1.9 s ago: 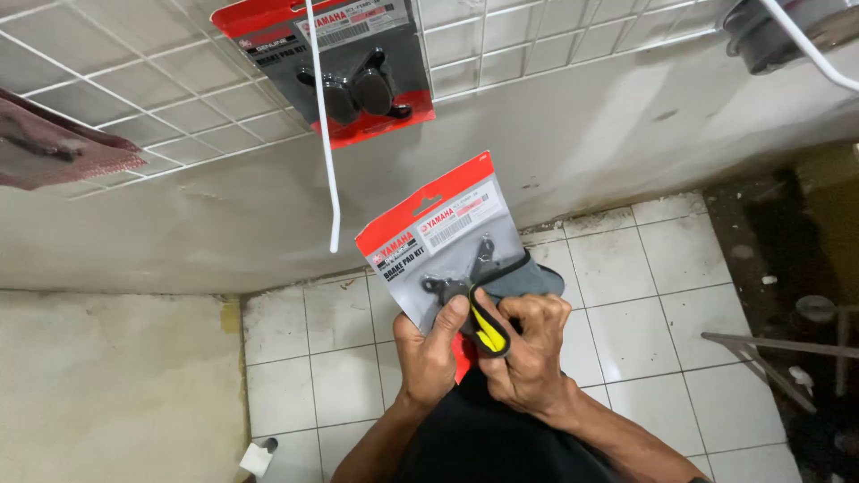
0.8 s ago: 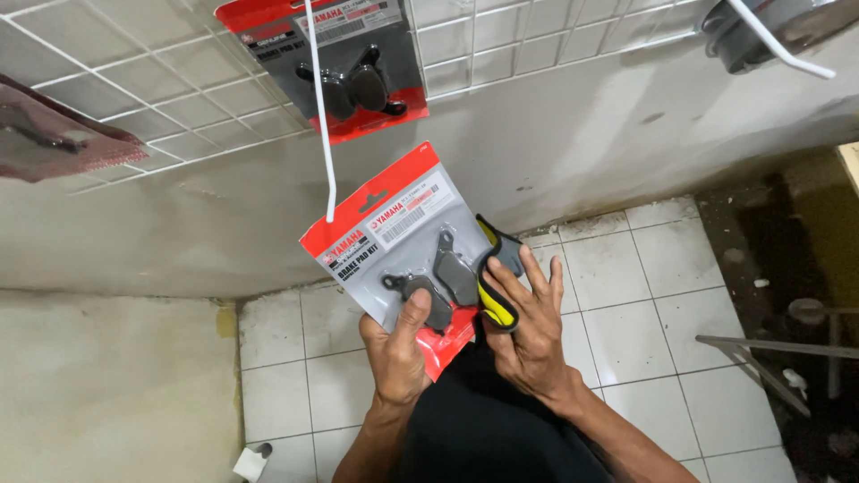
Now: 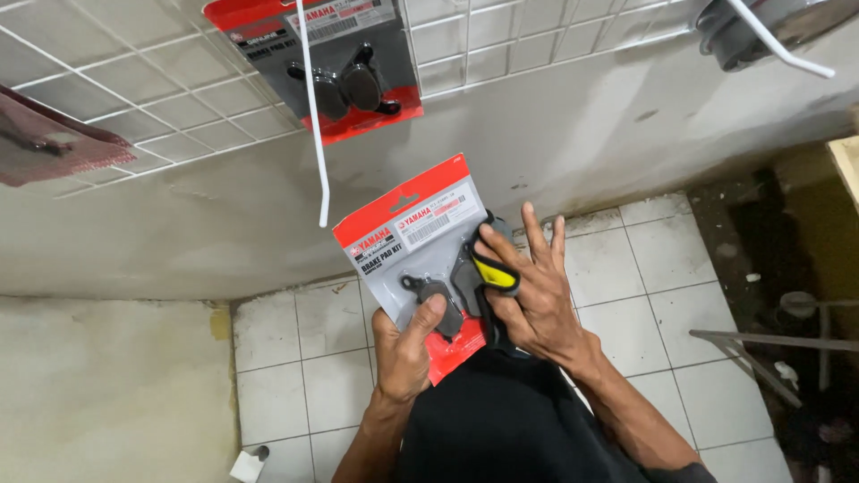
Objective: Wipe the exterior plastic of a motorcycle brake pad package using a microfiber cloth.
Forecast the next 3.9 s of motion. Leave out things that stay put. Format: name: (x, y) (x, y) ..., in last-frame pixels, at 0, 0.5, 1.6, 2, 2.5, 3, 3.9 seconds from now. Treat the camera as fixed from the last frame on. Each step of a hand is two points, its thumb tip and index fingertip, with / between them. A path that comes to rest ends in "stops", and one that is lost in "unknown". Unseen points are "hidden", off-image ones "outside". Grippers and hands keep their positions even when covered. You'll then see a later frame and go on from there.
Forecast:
red and grey Yamaha brake pad package: (428, 264) (412, 262) (420, 254) (415, 254) (396, 251) (395, 253) (389, 258)
grey and yellow microfiber cloth: (495, 278) (497, 288) (505, 285) (495, 296) (497, 276) (487, 289) (490, 290)
left hand: (434, 305)/(439, 299) (417, 297)/(423, 270) (432, 291)/(439, 280) (426, 288)/(429, 270) (406, 286)/(403, 261) stops
right hand: (492, 295)/(476, 249) (492, 314)/(489, 270) (477, 337)/(464, 331) (468, 352)/(473, 308) (478, 329)/(475, 294) (466, 336)/(469, 309) (476, 319)/(479, 296)

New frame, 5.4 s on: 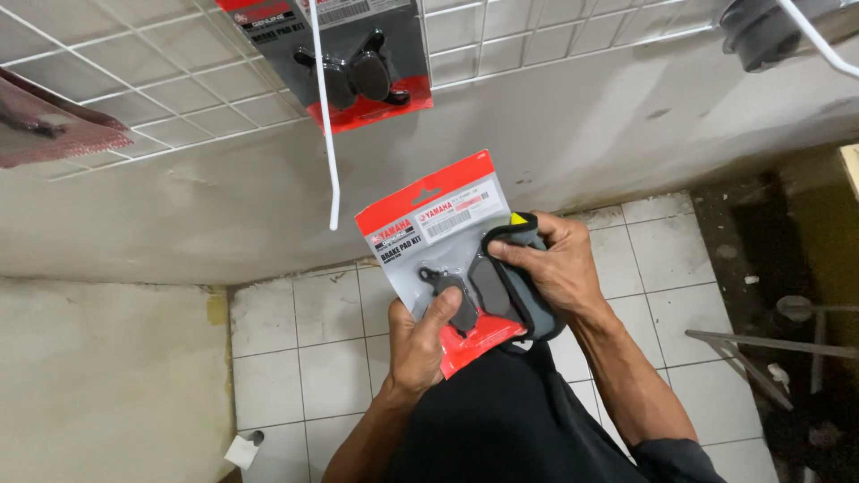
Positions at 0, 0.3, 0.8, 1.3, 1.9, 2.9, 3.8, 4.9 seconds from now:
red and grey Yamaha brake pad package: (447, 260) (432, 254) (443, 262) (446, 264) (434, 260) (473, 293) (481, 306) (476, 281)
grey and yellow microfiber cloth: (522, 275) (516, 285) (516, 283) (513, 282) (501, 279) (524, 291) (531, 273) (503, 276)
left hand: (455, 293)/(460, 291) (440, 281)/(445, 281) (447, 286)/(452, 297) (449, 289)/(451, 309) (433, 284)/(440, 300) (469, 319)/(464, 333) (466, 338)/(461, 351) (466, 307)/(459, 331)
right hand: (486, 252)/(503, 244) (490, 284)/(503, 271) (490, 265)/(504, 263) (493, 264)/(508, 273) (478, 245)/(493, 260) (493, 263)/(515, 266) (500, 247)/(508, 243) (474, 286)/(490, 268)

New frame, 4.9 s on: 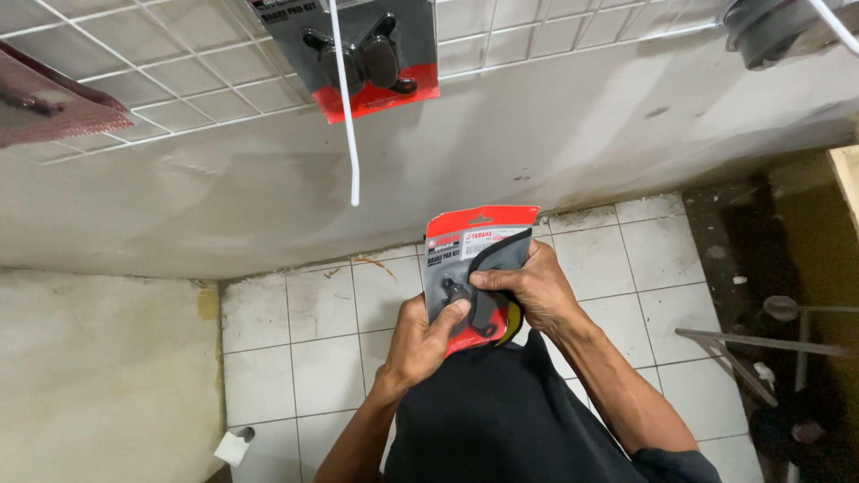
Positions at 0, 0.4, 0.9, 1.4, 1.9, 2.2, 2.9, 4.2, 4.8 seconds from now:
red and grey Yamaha brake pad package: (474, 276) (474, 282) (449, 261) (426, 241) (413, 245) (413, 250) (407, 248) (416, 255) (424, 247)
grey and yellow microfiber cloth: (501, 271) (531, 243) (516, 284) (510, 283) (498, 300) (498, 291) (519, 284) (507, 291) (514, 291)
left hand: (465, 303)/(458, 327) (474, 311)/(463, 334) (448, 280)/(448, 301) (432, 267)/(434, 273) (425, 267)/(419, 254) (429, 270)/(418, 254) (425, 274)/(412, 255) (436, 282)/(421, 264) (438, 278)/(431, 266)
right hand: (472, 282)/(487, 263) (512, 223)/(522, 218) (487, 260)/(499, 279) (490, 269)/(499, 293) (498, 276)/(497, 295) (473, 269)/(481, 282) (508, 252)/(514, 266) (500, 276)/(507, 285) (498, 281)/(508, 284)

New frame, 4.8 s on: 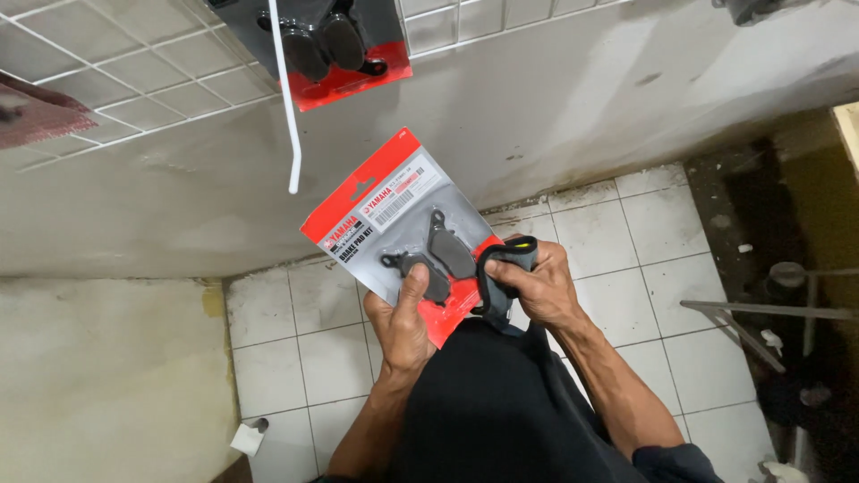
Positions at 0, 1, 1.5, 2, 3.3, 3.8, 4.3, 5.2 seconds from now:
red and grey Yamaha brake pad package: (408, 236) (367, 251) (390, 252) (417, 242) (422, 220) (409, 216) (389, 215) (444, 244)
grey and yellow microfiber cloth: (503, 276) (438, 286) (430, 291) (465, 271) (478, 270) (489, 273) (474, 272) (508, 234)
left hand: (424, 267)/(417, 255) (368, 278)/(370, 288) (391, 279)/(393, 297) (427, 275)/(431, 288) (428, 248)/(430, 261) (413, 244)/(416, 243) (412, 241)/(398, 225) (452, 277)/(454, 288)
right hand: (487, 267)/(498, 269) (418, 270)/(433, 274) (402, 280)/(425, 254) (436, 270)/(468, 224) (449, 266)/(468, 256) (482, 242)/(494, 267) (464, 236)/(472, 253) (478, 190)/(493, 203)

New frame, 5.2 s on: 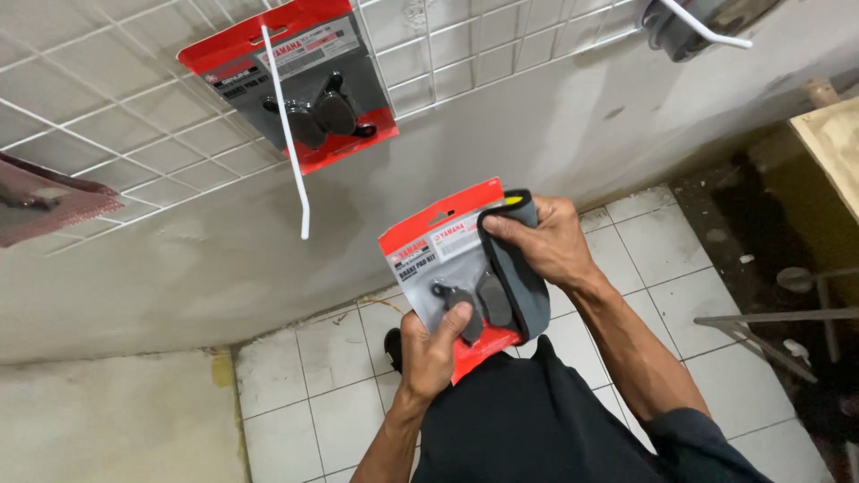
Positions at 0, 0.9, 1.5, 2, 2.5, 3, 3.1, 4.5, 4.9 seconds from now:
red and grey Yamaha brake pad package: (459, 278) (413, 250) (391, 255) (403, 244) (402, 251) (410, 242) (434, 248) (442, 304) (438, 343)
grey and yellow microfiber cloth: (515, 262) (509, 272) (515, 277) (485, 300) (502, 283) (512, 269) (519, 259) (529, 292) (504, 285)
left hand: (470, 307)/(473, 318) (434, 281)/(425, 265) (406, 277)/(394, 265) (422, 271)/(409, 257) (419, 276)/(404, 259) (430, 274)/(423, 260) (449, 285)/(447, 278) (328, 380)/(426, 296) (377, 298)/(472, 271)
right hand: (483, 226)/(498, 236) (524, 251)/(508, 272) (566, 239)/(536, 254) (465, 270)/(471, 275) (498, 250)/(502, 268) (496, 242)/(507, 257) (493, 251)/(504, 250) (501, 278)/(517, 289) (494, 303)/(509, 309)

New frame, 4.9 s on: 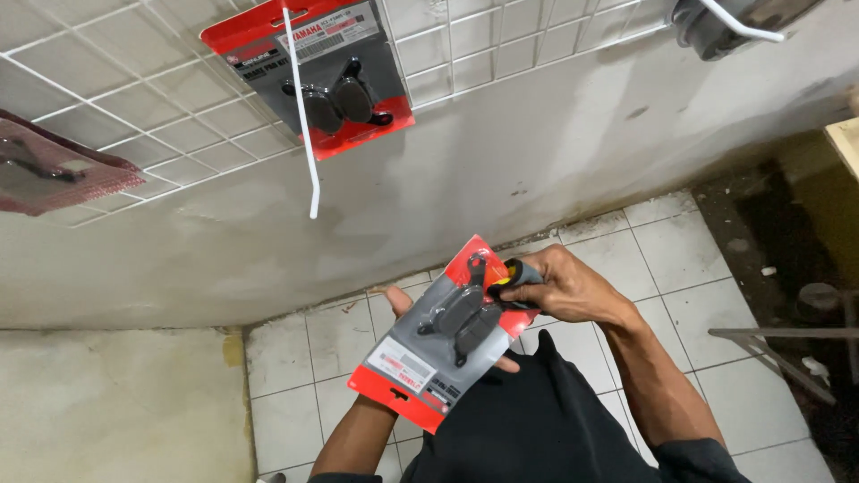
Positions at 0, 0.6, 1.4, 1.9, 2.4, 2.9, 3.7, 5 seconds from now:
red and grey Yamaha brake pad package: (444, 335) (401, 310) (428, 310) (435, 309) (438, 314) (437, 304) (434, 306) (459, 293)
grey and yellow microfiber cloth: (515, 283) (546, 259) (488, 275) (483, 283) (484, 283) (483, 268) (490, 284) (505, 308)
left hand: (387, 287)/(484, 266) (349, 279)/(384, 212) (382, 266)/(412, 211) (367, 307)/(390, 265) (359, 333)/(381, 295) (368, 344)/(388, 309) (411, 297)/(431, 268) (458, 303)/(446, 286)
right hand: (504, 300)/(519, 307) (622, 246)/(572, 263) (468, 325)/(451, 289) (474, 334)/(448, 308) (462, 322)/(448, 276) (473, 306)/(443, 271) (479, 323)/(461, 279) (507, 310)/(502, 299)

